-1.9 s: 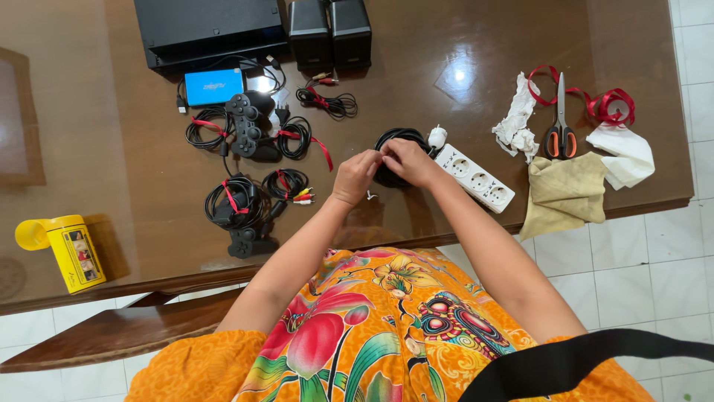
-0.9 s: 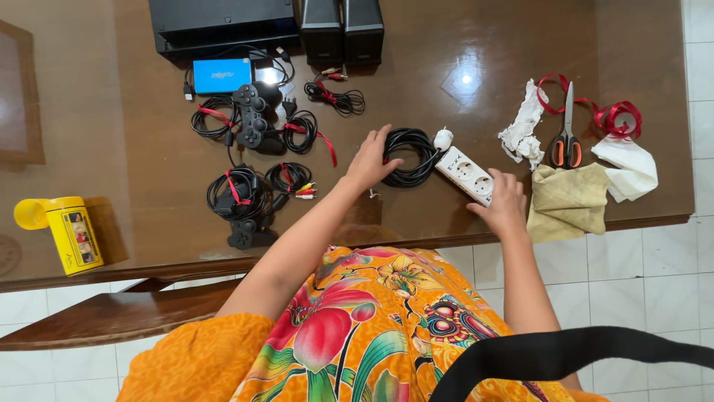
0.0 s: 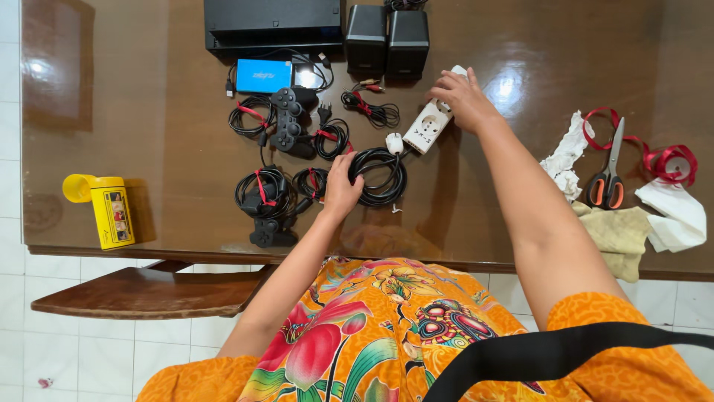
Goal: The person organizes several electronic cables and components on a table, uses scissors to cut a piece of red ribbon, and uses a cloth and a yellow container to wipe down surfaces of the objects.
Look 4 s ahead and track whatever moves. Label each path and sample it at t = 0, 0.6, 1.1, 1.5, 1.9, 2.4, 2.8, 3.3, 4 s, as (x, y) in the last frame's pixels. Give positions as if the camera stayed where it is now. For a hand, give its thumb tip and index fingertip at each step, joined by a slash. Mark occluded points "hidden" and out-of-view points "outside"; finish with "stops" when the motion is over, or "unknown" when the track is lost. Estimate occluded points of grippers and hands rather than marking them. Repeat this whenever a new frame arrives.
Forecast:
white power strip with coiled black cord: (436, 112) (436, 100) (430, 95) (435, 101) (430, 95) stops
crumpled white wipe: (567, 159) (567, 159) (567, 159) (567, 159) (553, 158) (551, 159) (543, 165) (527, 164) (479, 178)
left hand: (359, 175)/(355, 152) (365, 175)/(354, 149) (354, 172)/(354, 156) (367, 179)/(374, 171) (379, 192)/(385, 188) (419, 199)/(428, 197) (412, 199)/(420, 197) (413, 200)/(419, 197) (388, 190)/(394, 190)
right hand: (457, 109)/(429, 99) (440, 97)/(425, 83) (393, 219)/(384, 207) (507, 175)/(501, 166) (525, 169)/(524, 166) (568, 160)/(562, 146) (527, 198)/(539, 175) (515, 179)/(526, 156) (468, 193)/(478, 183)

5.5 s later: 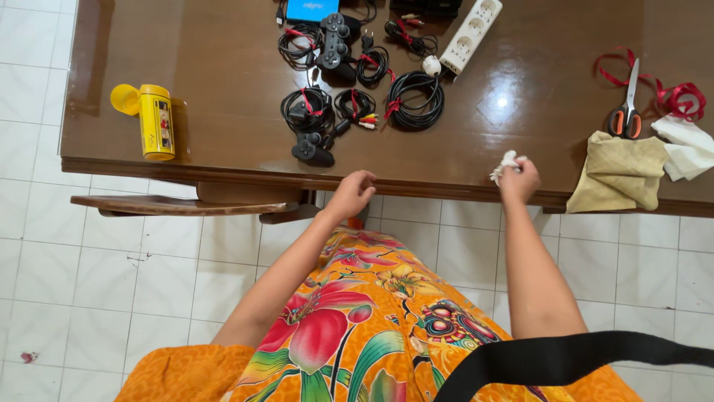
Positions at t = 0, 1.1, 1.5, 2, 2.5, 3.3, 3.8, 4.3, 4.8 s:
crumpled white wipe: (505, 166) (354, 174) (437, 157) (538, 179) (555, 159) (561, 162) (618, 162) (708, 197) outside
yellow plastic container: (156, 123) (156, 123) (156, 123) (156, 123) (139, 155) (350, 110) (477, 165) (546, 157) (546, 149)
yellow container lid: (125, 99) (125, 99) (125, 99) (125, 99) (125, 99) (336, 59) (516, 116) (603, 119) (605, 112)
left hand: (374, 190)/(374, 178) (376, 213)/(376, 206) (355, 190)/(356, 185) (169, 123)/(104, 110) (181, 138)/(126, 124) (381, 110)/(347, 59) (499, 162)/(485, 127) (548, 174)/(541, 134) (546, 174)/(549, 131)
right hand: (509, 159)/(512, 160) (362, 176)/(358, 168) (442, 161)/(443, 149) (538, 180)/(546, 168) (577, 153)/(572, 149) (569, 163)/(572, 159) (624, 167)/(622, 164) (698, 198)/(704, 194) (588, 184)/(599, 164)

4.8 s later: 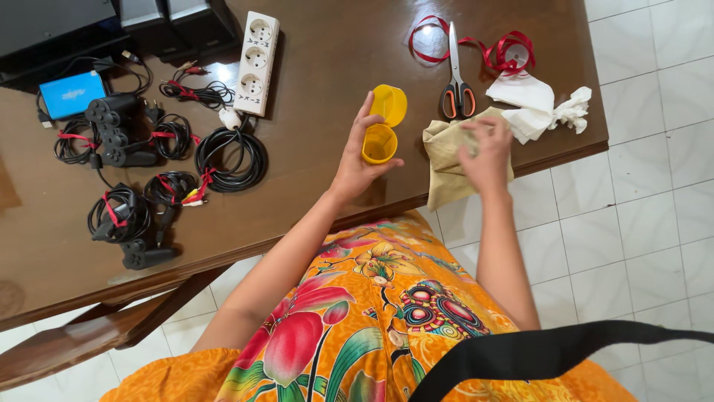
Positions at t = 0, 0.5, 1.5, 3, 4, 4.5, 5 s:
yellow plastic container: (378, 146) (370, 176) stops
yellow container lid: (388, 105) (341, 154) stops
tan chamois cloth: (460, 159) (448, 160) (403, 106) (332, 139) (435, 126) (426, 141) (467, 146)
left hand: (402, 163)/(384, 121) (393, 180)/(372, 125) (371, 44)/(404, 70) outside/(283, 27) unknown
right hand: (464, 149)/(465, 127) (472, 156)/(462, 130) (529, 35)/outside (437, 166)/(438, 116) (498, 127)/(475, 122) (492, 165)/(487, 138) (651, 127)/(559, 115)

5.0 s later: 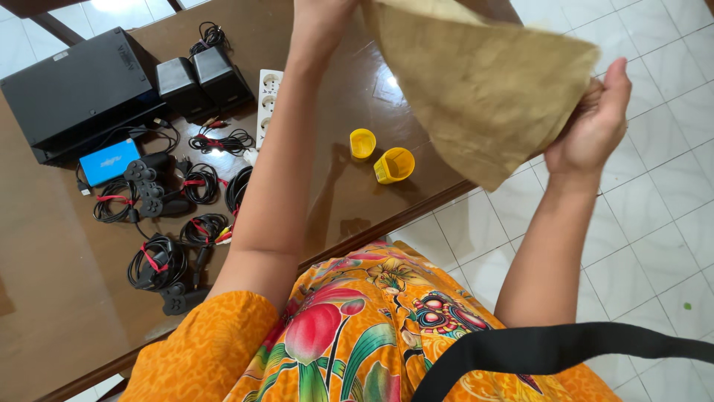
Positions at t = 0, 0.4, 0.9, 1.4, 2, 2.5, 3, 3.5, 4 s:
tan chamois cloth: (485, 87) (484, 81) (481, 74) (502, 77) (466, 63) (449, 56) (407, 96) (423, 94) (419, 110)
right hand: (624, 66)/(544, 75) (632, 44)/(582, 45) (604, 36)/outside (595, 53)/(594, 33) (585, 39)/(586, 37) (543, 7)/(493, 24) (456, 74)/(463, 61) (448, 104)/(462, 67) (462, 81)/(472, 76)

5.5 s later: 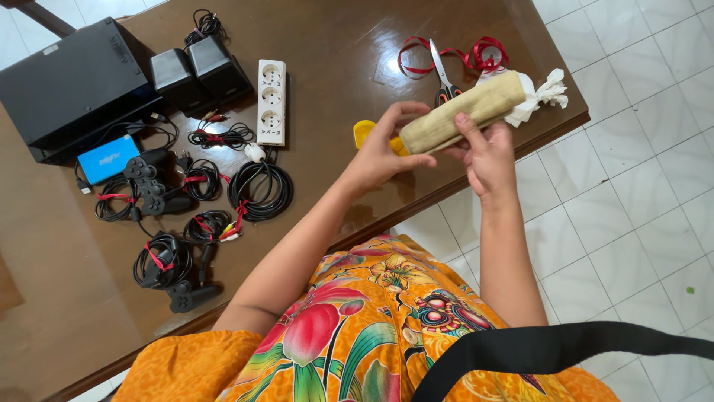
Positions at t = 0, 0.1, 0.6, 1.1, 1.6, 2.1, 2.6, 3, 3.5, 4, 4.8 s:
crumpled white wipe: (551, 89) (551, 89) (551, 89) (551, 89) (551, 89) (551, 89) (551, 89) (551, 89) (551, 89) (551, 89) (567, 19)
yellow plastic container: (398, 146) (398, 146) (398, 146) (398, 146) (397, 147) (407, 152) (409, 145) (407, 140) (418, 136) (418, 136) (439, 119)
yellow container lid: (364, 134) (364, 134) (364, 134) (391, 94) (416, 125) (428, 130) (424, 124) (419, 120) (417, 121) (395, 112) (400, 110)
tan chamois cloth: (463, 113) (479, 109) (477, 138) (449, 136) (462, 123) (462, 123) (462, 123) (462, 123) (448, 125) (455, 126) (482, 98)
left hand: (430, 164)/(422, 113) (421, 169)/(412, 110) (374, 165)/(375, 105) (383, 119)/(365, 91) (402, 161)/(400, 110) (420, 165)/(410, 130) (424, 157)/(409, 127) (422, 151)/(409, 120) (422, 149)/(407, 118) (398, 126)/(382, 120) (406, 109)/(381, 93)
right hand: (462, 115)/(461, 104) (473, 114)/(478, 101) (469, 137)/(490, 122) (442, 140)/(463, 123) (405, 159)/(409, 109) (405, 130)/(439, 122) (405, 121)/(443, 112) (401, 122)/(431, 110) (440, 116)/(457, 124) (452, 130)/(470, 118) (512, 78)/(517, 61)

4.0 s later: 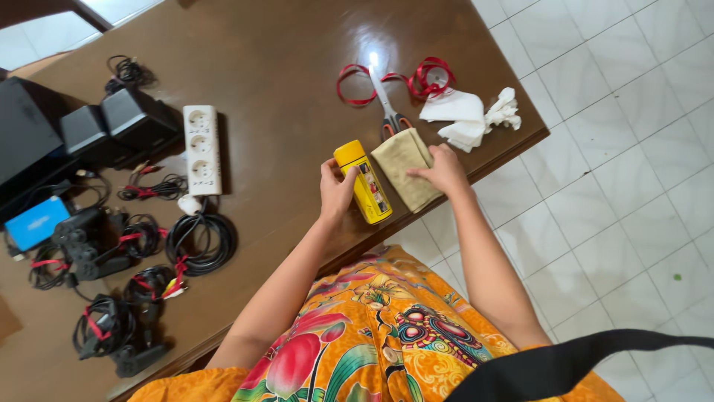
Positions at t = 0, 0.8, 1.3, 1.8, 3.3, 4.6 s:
crumpled white wipe: (503, 109) (472, 108) (414, 168) (413, 170) (413, 170) (507, 134)
yellow plastic container: (366, 188) (381, 176) (380, 181) (380, 181) (380, 181) (455, 169)
yellow container lid: (349, 153) (355, 149) (348, 155) (342, 160) hidden (437, 137)
tan chamois cloth: (408, 170) (416, 161) (416, 161) (416, 161) (416, 161) (500, 132)
scissors with black and orange handles: (389, 109) (389, 109) (389, 109) (388, 110) (429, 90) (429, 90)
red ribbon spool: (435, 77) (435, 77) (435, 77) (425, 81) (445, 60) (445, 60)
folded white tissue: (456, 117) (456, 117) (456, 117) (456, 117) (477, 125) (522, 115)
left hand: (354, 168)/(338, 160) (360, 150)/(333, 134) (373, 109)/(360, 93) (386, 99)/(368, 82) (371, 147)/(343, 130) (472, 173)/(429, 152)
right hand: (411, 166)/(430, 152) (463, 117)/(466, 101) (415, 176)/(412, 160) (417, 102)/(426, 68) (475, 165)/(482, 122) (520, 132)/(529, 121)

